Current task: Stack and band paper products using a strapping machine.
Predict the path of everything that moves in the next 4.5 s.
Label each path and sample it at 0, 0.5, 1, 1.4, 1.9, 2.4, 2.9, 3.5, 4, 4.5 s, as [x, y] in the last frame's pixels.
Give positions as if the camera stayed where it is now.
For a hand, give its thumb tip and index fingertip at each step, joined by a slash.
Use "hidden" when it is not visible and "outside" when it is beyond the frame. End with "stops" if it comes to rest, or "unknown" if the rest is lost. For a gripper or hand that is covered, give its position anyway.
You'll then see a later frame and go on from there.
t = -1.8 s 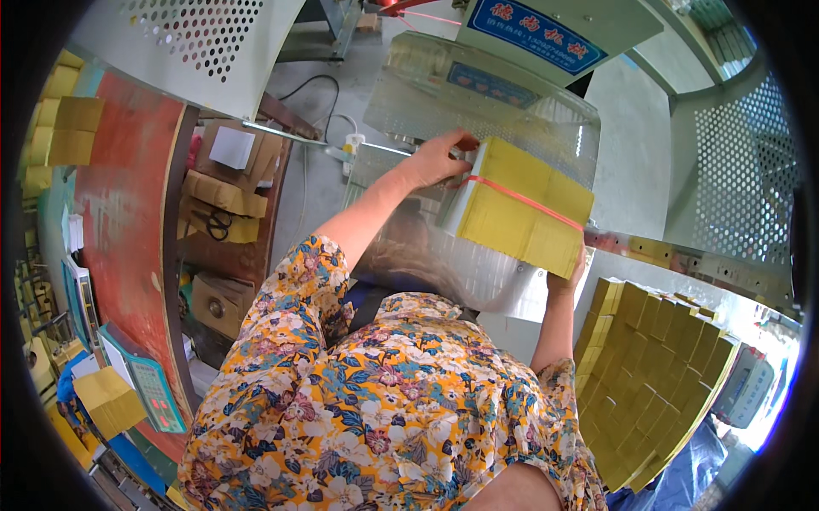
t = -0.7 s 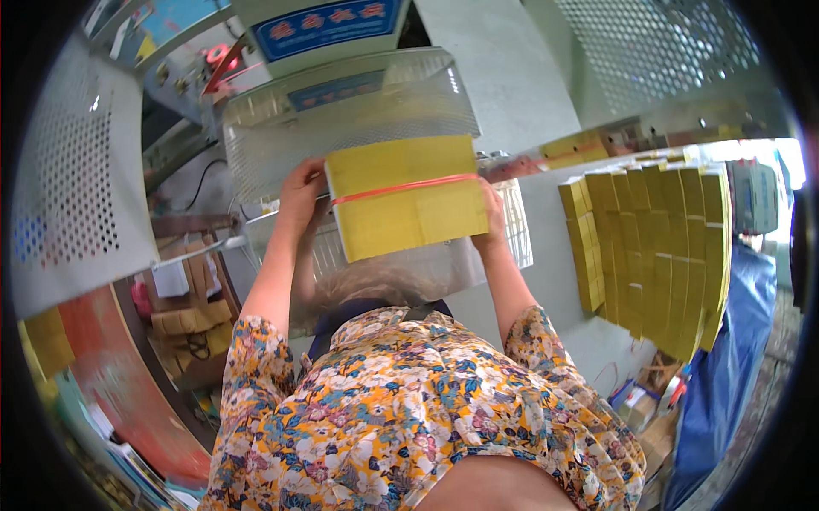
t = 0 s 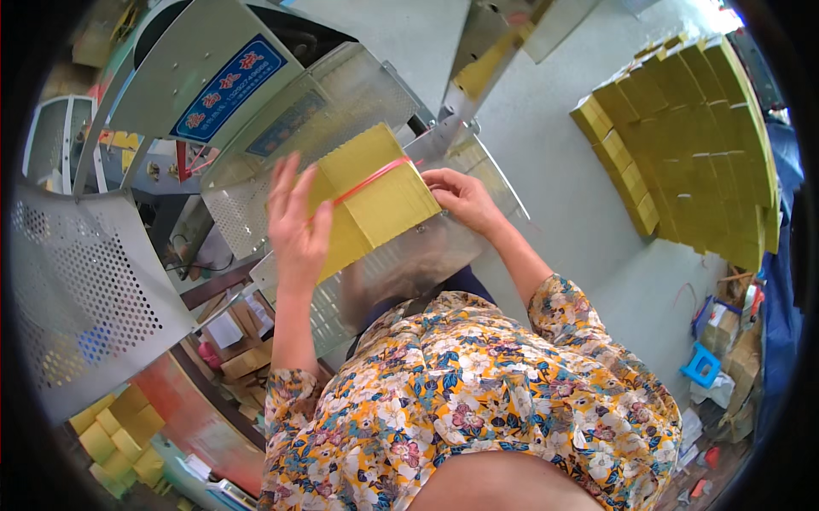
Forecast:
banded yellow paper bundle: [367, 194] [365, 202] [360, 205] [349, 209] [354, 202] [364, 192] [421, 264] [644, 296] [724, 282] [771, 239]
left hand: [323, 201]/[300, 166] [388, 138]/[383, 117] [385, 132]/[381, 123] [378, 131]/[374, 131] [270, 233]/[289, 218] [276, 209]/[298, 197] [363, 253]/[380, 244] [662, 258]/[660, 263] [742, 250]/[735, 250] [779, 216]/[774, 215]
right hand: [435, 194]/[424, 181] [438, 209]/[436, 191] [431, 208]/[429, 201] [431, 210]/[428, 203] [413, 146]/[402, 145] [424, 158]/[421, 154] [485, 247]/[477, 239] [646, 316]/[643, 308] [714, 310]/[712, 300] [766, 259]/[764, 252]

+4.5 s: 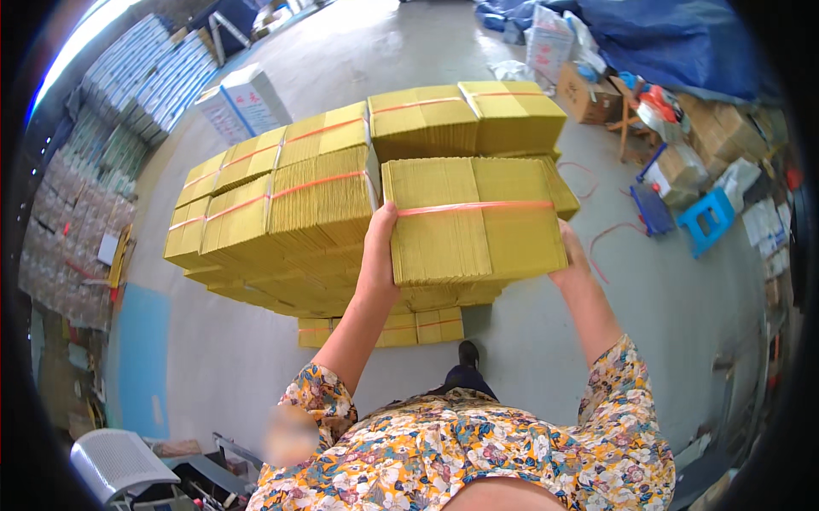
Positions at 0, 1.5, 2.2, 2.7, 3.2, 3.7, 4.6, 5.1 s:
banded yellow paper bundle: [472, 217] [429, 169] [430, 171] [432, 157] [434, 156] [434, 154] [233, 312] hidden
left hand: [386, 207]/[407, 199] [397, 233]/[382, 204] [422, 167]/[422, 163] [423, 142]/[425, 134] [406, 155]/[402, 139] [397, 181]/[366, 164] [390, 478]/[366, 470] outside
right hand: [540, 215]/[524, 215] [501, 169]/[498, 157] [502, 175]/[499, 159] unknown

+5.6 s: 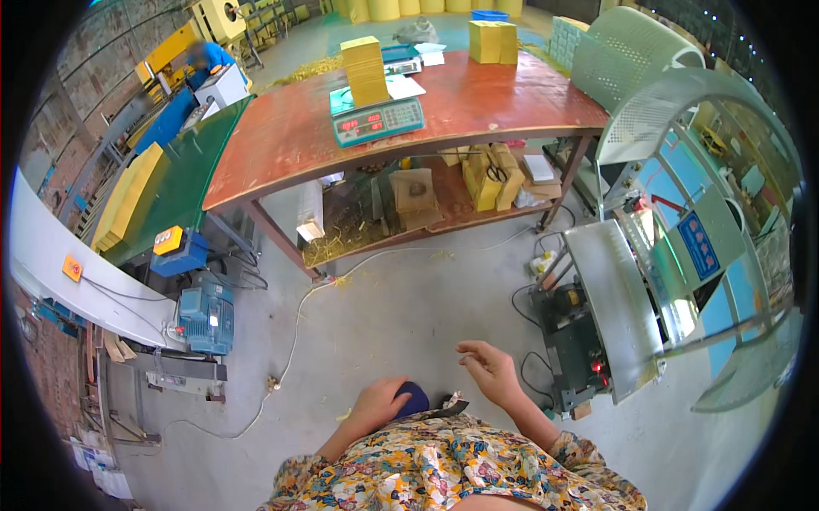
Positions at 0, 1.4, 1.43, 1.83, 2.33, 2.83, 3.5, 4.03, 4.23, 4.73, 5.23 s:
white paper sheet: hidden [395, 90] [395, 88] [395, 87] [396, 85] [395, 84] [395, 89] [397, 81] [430, 71] [493, 45] [474, 23]
white paper sheet: hidden hidden hidden hidden [405, 89] [403, 83] [409, 91] [410, 83] [455, 85] [520, 94] [512, 92]
left hand: [409, 395]/[405, 378] [408, 93]/[402, 98] [408, 92]/[402, 97] [407, 89]/[402, 96] [405, 92]/[402, 91] [412, 90]/[403, 91] [404, 96]/[403, 97] [408, 93]/[391, 80] [430, 76]/[430, 72] [477, 37]/[477, 37] [465, 20]/[462, 18]
right hand: [468, 360]/[464, 346] [419, 98]/[412, 98] [418, 98]/[412, 97] [419, 97]/[412, 94] [419, 98]/[412, 95] [419, 97]/[412, 94] [415, 89]/[413, 88] [416, 87]/[414, 78] [470, 82]/[467, 77] [531, 92]/[531, 94] [525, 92]/[524, 91]

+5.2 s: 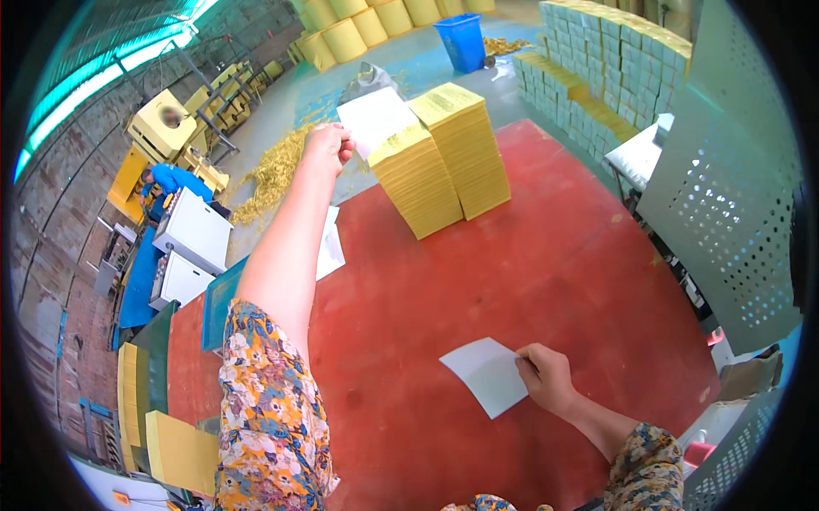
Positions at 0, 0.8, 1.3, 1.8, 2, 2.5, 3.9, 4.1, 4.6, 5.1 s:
stack of yellow paper: [415, 179] [415, 179] [403, 185] [409, 265] [429, 277] [459, 293] [439, 303] [439, 303] [439, 303] [462, 305]
white paper sheet: [377, 121] [381, 131] [385, 128] [390, 229] [413, 268] [470, 260] [462, 251] [460, 252] [453, 257] [456, 272]
white paper sheet: [488, 374] [475, 405] [473, 410] [502, 352] [538, 260] [578, 321] [476, 388] [458, 399] [439, 406] [577, 304]
left hand: [349, 131]/[343, 126] [342, 120]/[339, 123] [385, 102]/[377, 111] [408, 186]/[408, 187] [443, 221]/[437, 197] [486, 205]/[472, 159] [437, 196]/[439, 197] [436, 199]/[438, 199] [431, 206]/[434, 202] [461, 250]/[457, 207]
right hand: [521, 359]/[520, 357] [511, 389]/[508, 389] [509, 395]/[507, 391] [536, 348]/[532, 351] [550, 268]/[544, 270] [577, 322]/[568, 318] [529, 371]/[525, 375] [517, 376]/[513, 378] [500, 382]/[495, 384] [570, 284]/[555, 278]

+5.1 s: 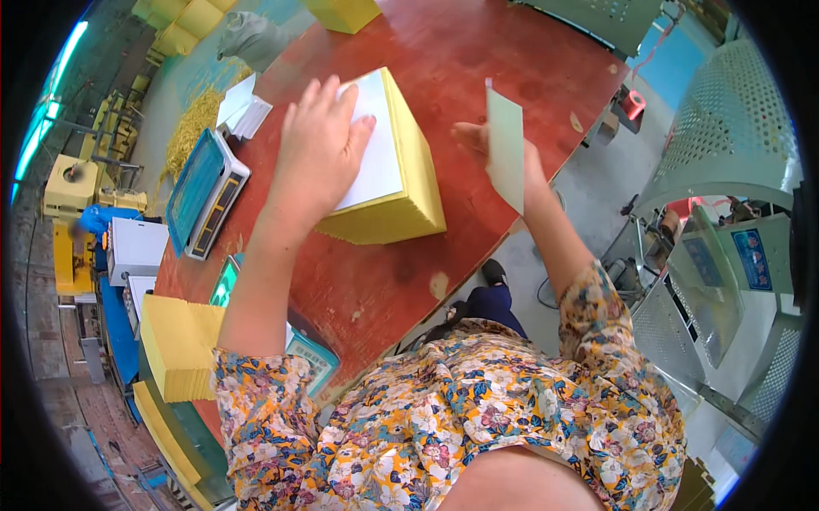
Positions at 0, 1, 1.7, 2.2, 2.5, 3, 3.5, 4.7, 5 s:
stack of yellow paper: [381, 169] [427, 275] [510, 289] [509, 289] [511, 284] [522, 297] [529, 301] [566, 278] [589, 285]
white paper sheet: [370, 147] [394, 273] hidden hidden hidden hidden hidden hidden hidden
white paper sheet: [505, 147] [467, 303] [573, 360] [584, 366] [561, 343] [594, 324] [606, 323] hidden hidden
left hand: [364, 122]/[350, 87] [397, 261]/[394, 199] [457, 282]/[469, 267] [457, 242]/[475, 239] [451, 238]/[465, 225] [461, 245]/[478, 240] [470, 249]/[485, 239] [509, 286]/[513, 276] [540, 290]/[543, 279]
right hand: [492, 129]/[476, 129] [483, 298]/[474, 294] [594, 369]/[589, 361] [580, 354]/[575, 349] [567, 334]/[564, 331] [578, 343]/[584, 330] [595, 346]/[590, 334] [611, 328]/[616, 326] [627, 357]/[631, 353]

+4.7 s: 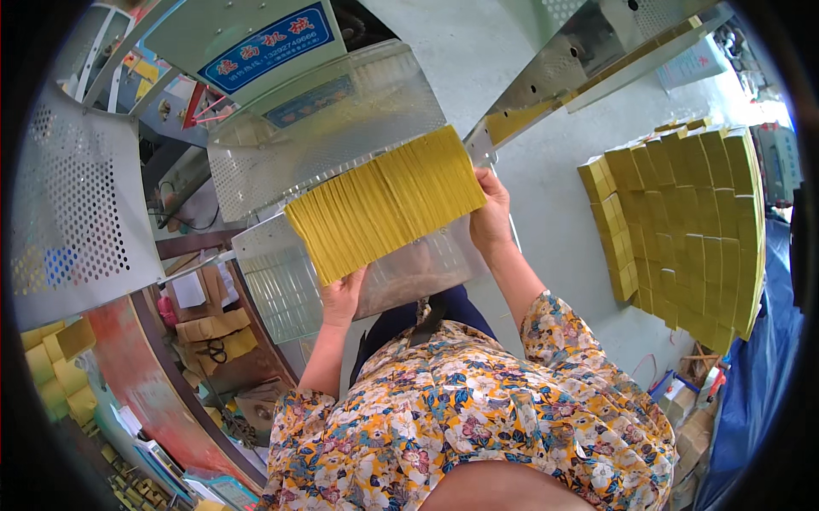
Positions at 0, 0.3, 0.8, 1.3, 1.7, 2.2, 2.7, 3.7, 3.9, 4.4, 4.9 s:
stack of yellow paper: [386, 204] [405, 185] [388, 191] [392, 187] [398, 187] [369, 223] [375, 231] [374, 186] [370, 169] stops
left hand: [364, 265]/[358, 255] [379, 241]/[372, 231] [377, 247]/[364, 232] [385, 243]/[368, 223] [370, 245]/[357, 233] [315, 249]/[315, 237] [283, 250]/[311, 247] [297, 201]/[308, 174] [302, 185]/[309, 161] [308, 196]/[307, 173] [313, 186]/[312, 167]
right hand: [462, 182]/[463, 177] [503, 179]/[502, 172] [430, 187]/[420, 138] [385, 199]/[362, 154] [510, 195]/[513, 174] [437, 201]/[442, 185] [454, 197]/[442, 197] [457, 156]/[440, 133] [446, 141]/[430, 124] [436, 147]/[425, 122] [434, 140]/[422, 120]

